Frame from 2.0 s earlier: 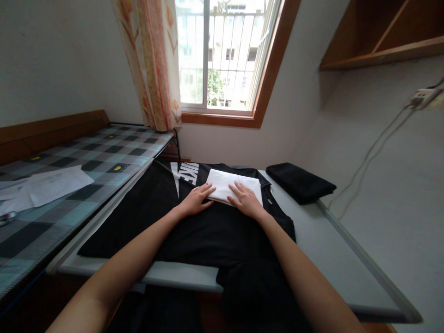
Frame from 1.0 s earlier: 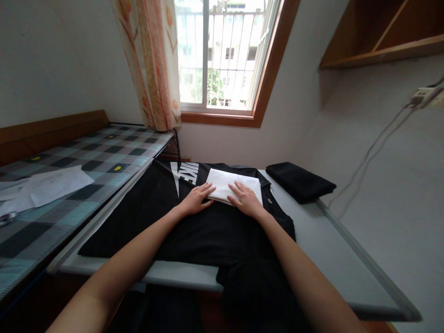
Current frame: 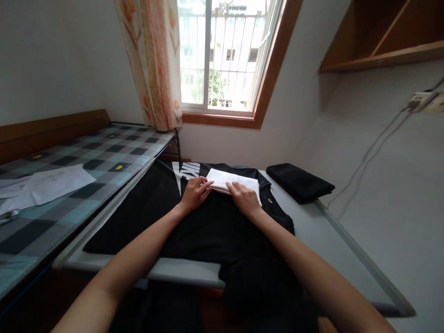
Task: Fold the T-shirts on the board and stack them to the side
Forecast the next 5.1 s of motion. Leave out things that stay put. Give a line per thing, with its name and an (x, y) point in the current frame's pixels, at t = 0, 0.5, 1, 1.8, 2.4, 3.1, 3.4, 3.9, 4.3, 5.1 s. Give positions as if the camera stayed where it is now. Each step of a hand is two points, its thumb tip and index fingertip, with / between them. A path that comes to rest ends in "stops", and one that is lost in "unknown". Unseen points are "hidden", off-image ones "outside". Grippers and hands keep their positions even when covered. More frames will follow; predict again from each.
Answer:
folded white T-shirt: (234, 184) (287, 176) (294, 175) (302, 175) (300, 174) (300, 176) (300, 176) (300, 178) stops
left hand: (209, 187)/(213, 183) (199, 184)/(202, 176) (200, 185)/(202, 173) (205, 189)/(208, 189) (206, 191)/(209, 191) stops
right hand: (233, 191)/(226, 183) (280, 152)/(282, 154) unknown

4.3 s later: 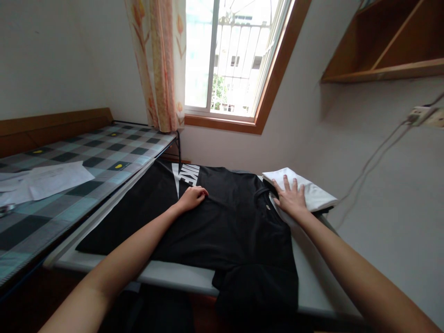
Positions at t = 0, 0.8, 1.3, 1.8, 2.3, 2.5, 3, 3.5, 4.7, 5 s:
left hand: (205, 195)/(208, 197) (205, 195)/(208, 198) (208, 194)/(208, 197) (207, 196)/(208, 197) (206, 196)/(207, 193) (206, 195)/(202, 185) unknown
right hand: (274, 197)/(274, 179) (272, 193)/(280, 179) (272, 188)/(279, 178) (248, 189)/(253, 180) (236, 196)/(240, 189) (237, 196)/(241, 189) unknown

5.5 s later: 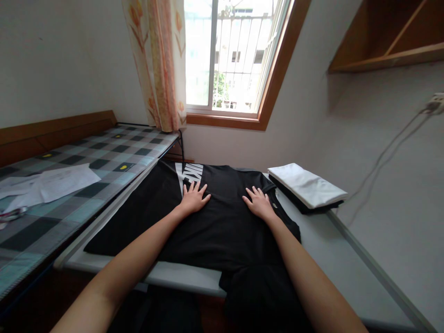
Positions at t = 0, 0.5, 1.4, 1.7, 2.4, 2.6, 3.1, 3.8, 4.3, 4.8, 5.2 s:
black Nike T-shirt: (212, 220) (212, 220) (212, 220) (212, 220) (212, 220) (212, 220) (211, 221) (212, 214) (212, 208) stops

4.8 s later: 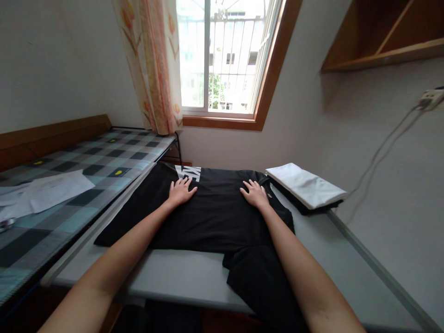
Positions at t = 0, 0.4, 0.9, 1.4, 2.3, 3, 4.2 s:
black Nike T-shirt: (210, 212) (210, 213) (210, 213) (210, 213) (206, 205) (207, 200) (207, 200)
left hand: (196, 187)/(190, 179) (170, 189)/(167, 181) (179, 199)/(171, 187) (189, 202)/(182, 189) (185, 199)/(181, 189) (189, 198)/(183, 187) (188, 206)/(182, 189)
right hand: (241, 188)/(244, 182) (241, 189)/(244, 183) (239, 193)/(244, 186) (239, 192)/(245, 186) (234, 190)/(238, 183) (239, 199)/(245, 189) unknown

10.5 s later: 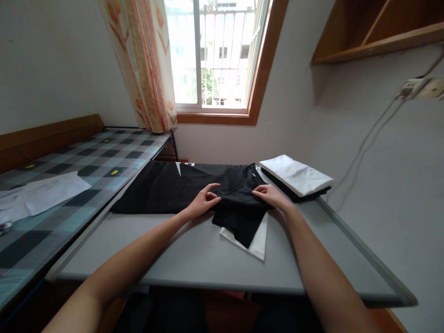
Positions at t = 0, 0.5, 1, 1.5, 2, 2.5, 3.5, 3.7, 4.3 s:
left hand: (222, 200)/(222, 189) (221, 203)/(224, 196) (222, 203)/(221, 193) (220, 203)/(219, 195) (222, 207)/(223, 203) (222, 206)/(224, 204) (224, 209)/(229, 205) (223, 207)/(226, 203) (223, 210)/(226, 202)
right hand: (251, 193)/(253, 196) (251, 190)/(246, 187) (254, 193)/(248, 193) (254, 194)/(255, 194) (256, 194)/(264, 200) (256, 194)/(264, 200) (234, 190)/(233, 184) (226, 199)/(226, 187) (238, 197)/(241, 187)

